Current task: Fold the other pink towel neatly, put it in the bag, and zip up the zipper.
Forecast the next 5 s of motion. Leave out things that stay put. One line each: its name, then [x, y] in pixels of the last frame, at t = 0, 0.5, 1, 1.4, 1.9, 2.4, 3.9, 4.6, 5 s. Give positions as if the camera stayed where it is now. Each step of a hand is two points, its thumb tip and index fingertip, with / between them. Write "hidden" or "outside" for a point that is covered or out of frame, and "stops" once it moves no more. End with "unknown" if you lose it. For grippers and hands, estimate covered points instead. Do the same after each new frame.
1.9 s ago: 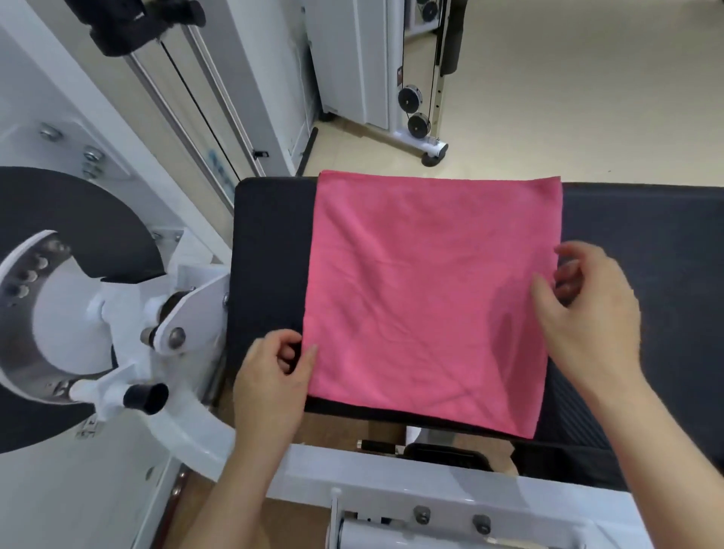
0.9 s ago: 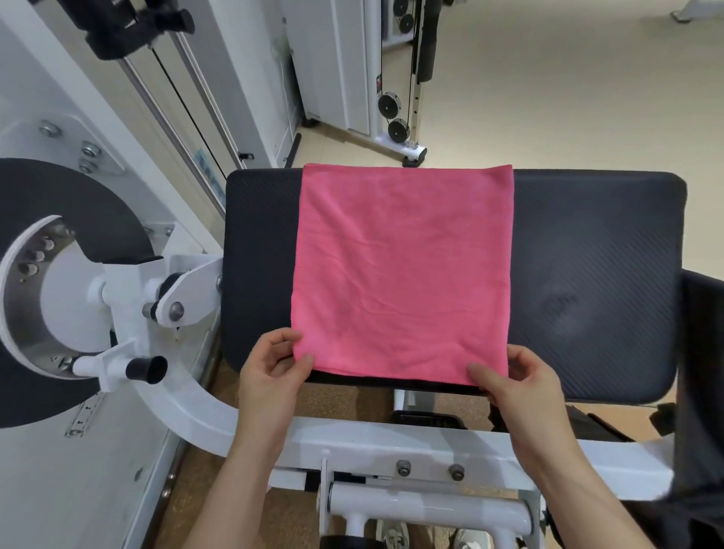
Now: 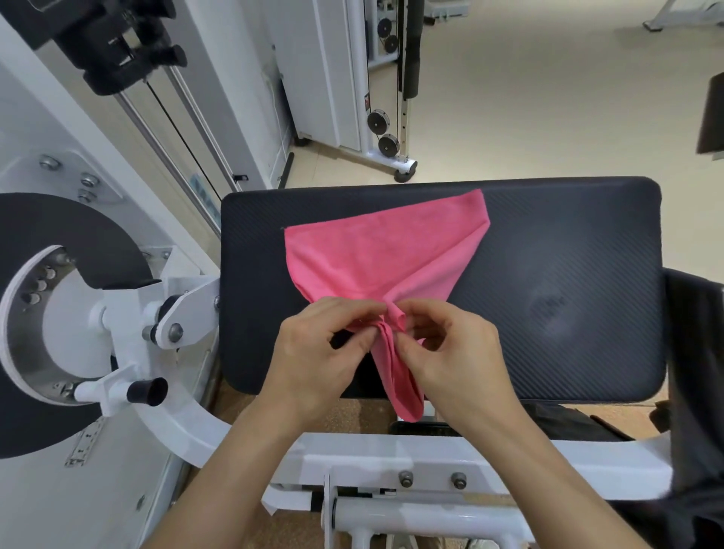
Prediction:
pink towel: [390, 266] [406, 269] [502, 381] [521, 362] [439, 324] [422, 304] [380, 303] [465, 281] [444, 335]
left hand: [372, 327]/[385, 301] [398, 317]/[408, 289] [472, 381]/[474, 292] [439, 419]/[451, 380] [342, 319]/[338, 317] [328, 288]/[323, 278] [309, 300]/[305, 270] [408, 303]/[437, 236] [399, 356]/[416, 327]
right hand: [390, 327]/[383, 312] [392, 335]/[385, 300] [493, 270]/[467, 266] [560, 238]/[539, 230] [531, 253]/[533, 256] [523, 245]/[525, 250] [388, 302]/[389, 263] [414, 296]/[409, 276] [444, 350]/[432, 345]

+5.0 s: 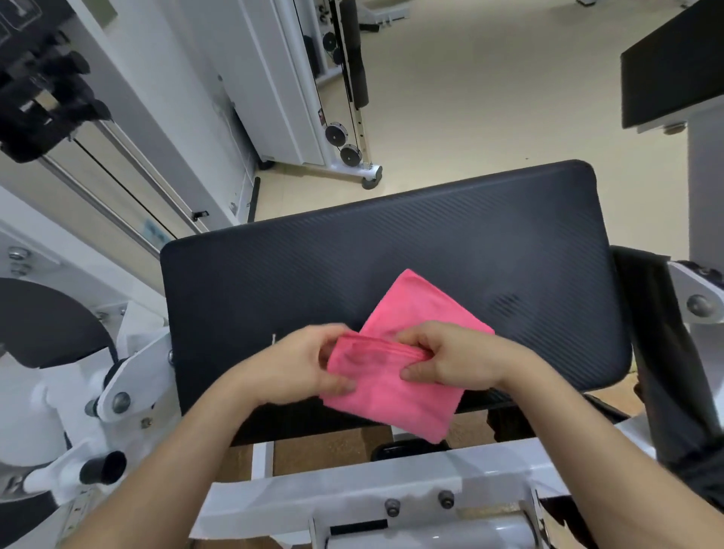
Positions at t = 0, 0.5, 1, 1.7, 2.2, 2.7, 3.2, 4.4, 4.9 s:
pink towel: [398, 357] [410, 387] [410, 385] [410, 389] [403, 371] [379, 333] [384, 331] [387, 323] [389, 312]
left hand: [355, 387]/[369, 354] [377, 355]/[380, 367] [373, 363]/[377, 335] [383, 342]/[380, 337] [383, 334]/[378, 329] [351, 402]/[375, 363] [366, 396]/[386, 360] [366, 361]/[365, 323] [349, 347]/[356, 302]
right hand: [401, 372]/[388, 370] [430, 381]/[427, 340] [433, 344]/[433, 334] [421, 359]/[420, 316] [405, 345]/[411, 335] [430, 373]/[419, 356] [425, 378]/[400, 347] [409, 302]/[426, 283] [424, 329]/[409, 291]

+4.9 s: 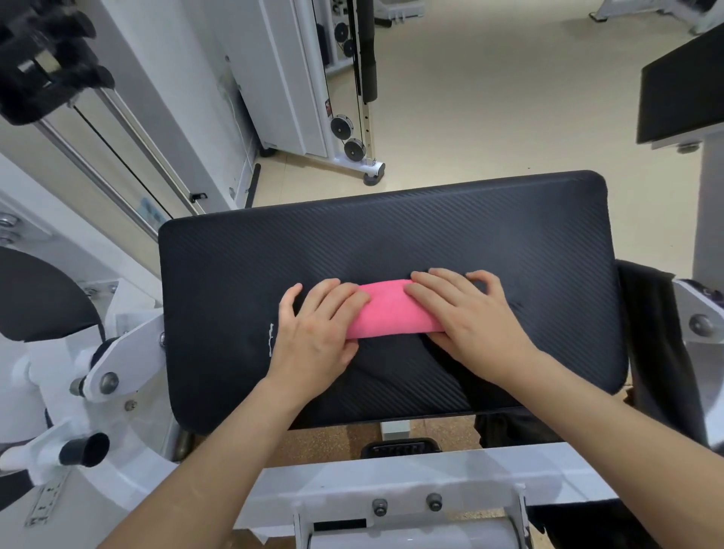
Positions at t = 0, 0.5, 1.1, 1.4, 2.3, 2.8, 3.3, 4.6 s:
pink towel: [391, 309] [389, 318] [474, 497] [552, 520] outside outside outside outside
dark canvas backpack: [583, 523] [583, 523] [583, 523] [583, 523] outside [609, 539] outside outside
left hand: [348, 342]/[359, 297] [354, 335]/[363, 329] [462, 431]/[435, 380] [522, 455]/[496, 430] outside outside outside outside
right hand: [425, 329]/[413, 290] [428, 288]/[415, 298] [466, 446]/[426, 387] [550, 525]/[516, 463] outside outside outside outside

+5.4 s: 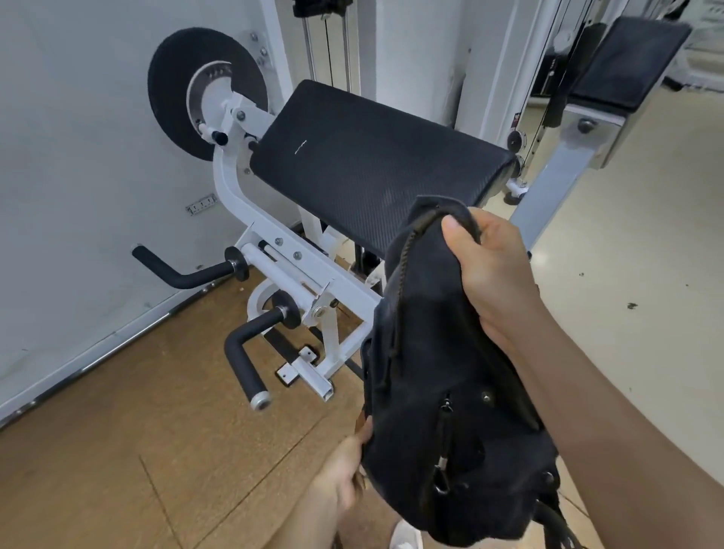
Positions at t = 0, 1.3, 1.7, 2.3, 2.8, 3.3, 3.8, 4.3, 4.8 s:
dark canvas backpack: [452, 391] [339, 330] [344, 313] [332, 315] [333, 312] [342, 318] [321, 317] [324, 318] [353, 314]
left hand: [374, 416]/[383, 436] [368, 305]/[365, 301] [302, 232]/[315, 242] [173, 187]/[192, 160] [358, 238]/[355, 271] [304, 212]/[287, 234] [293, 243]/[296, 251] [307, 246]/[316, 243] [433, 369]/[433, 359]
right hand: [446, 212]/[441, 236] [433, 287]/[405, 258] [388, 293]/[405, 239] [362, 260]/[385, 269] [364, 250]/[380, 256] [413, 297]/[420, 297] [412, 315]/[411, 308] [432, 295]/[420, 289] [457, 361]/[446, 366]

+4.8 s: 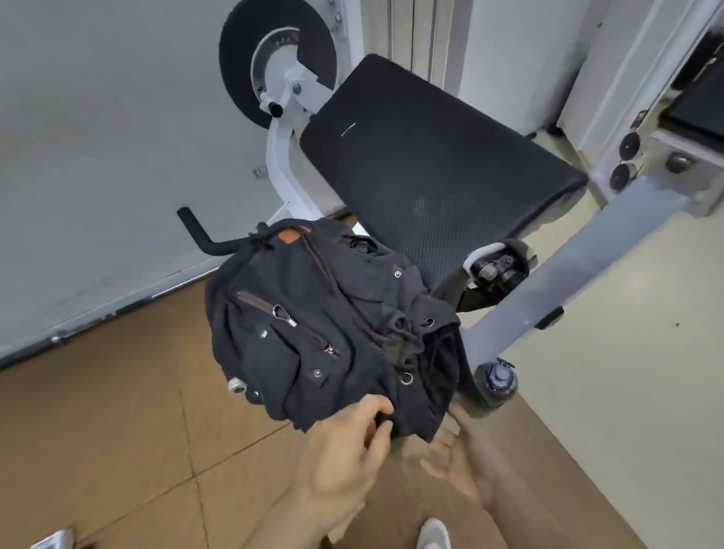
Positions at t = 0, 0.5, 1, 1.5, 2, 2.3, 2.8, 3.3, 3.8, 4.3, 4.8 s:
dark canvas backpack: [334, 328] [332, 350] [328, 421] [338, 358] [343, 322] [346, 319] [338, 318] [341, 330] [354, 315] [350, 305] [340, 310]
left hand: [390, 418]/[393, 407] [463, 453]/[466, 458] [431, 454]/[454, 436] [418, 374]/[433, 362] [322, 374]/[332, 381] [320, 361]/[306, 349] [313, 351]/[311, 351] [314, 363]/[311, 352] [428, 281]/[418, 281] [384, 296]/[396, 301] [401, 309]/[411, 322]
right hand: [441, 405]/[429, 406] [451, 412]/[468, 442] [553, 498]/[526, 490] [381, 318]/[392, 314] [310, 371]/[314, 372] [313, 357]/[314, 359] [310, 344]/[305, 351] [323, 308]/[310, 304] [428, 284]/[413, 275] [416, 297]/[428, 276] [425, 320]/[427, 303]

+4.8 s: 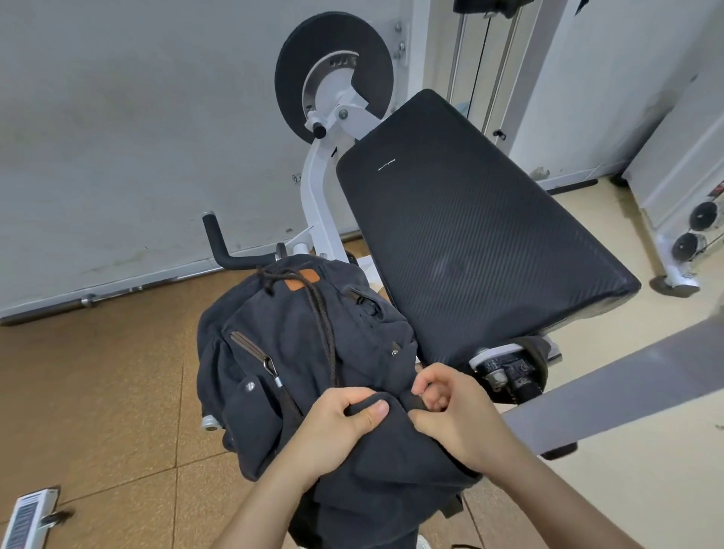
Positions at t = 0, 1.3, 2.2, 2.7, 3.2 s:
dark canvas backpack: [322, 385] [330, 396] [333, 399] [331, 402] [333, 423]
left hand: [387, 400]/[396, 418] [376, 338]/[378, 335] [371, 339]/[370, 336] [312, 435]/[291, 480] [376, 523]/[353, 502]
right hand: [412, 417]/[418, 399] [373, 346]/[370, 341] [390, 344]/[385, 323] [406, 377]/[405, 328] [428, 395]/[422, 393]

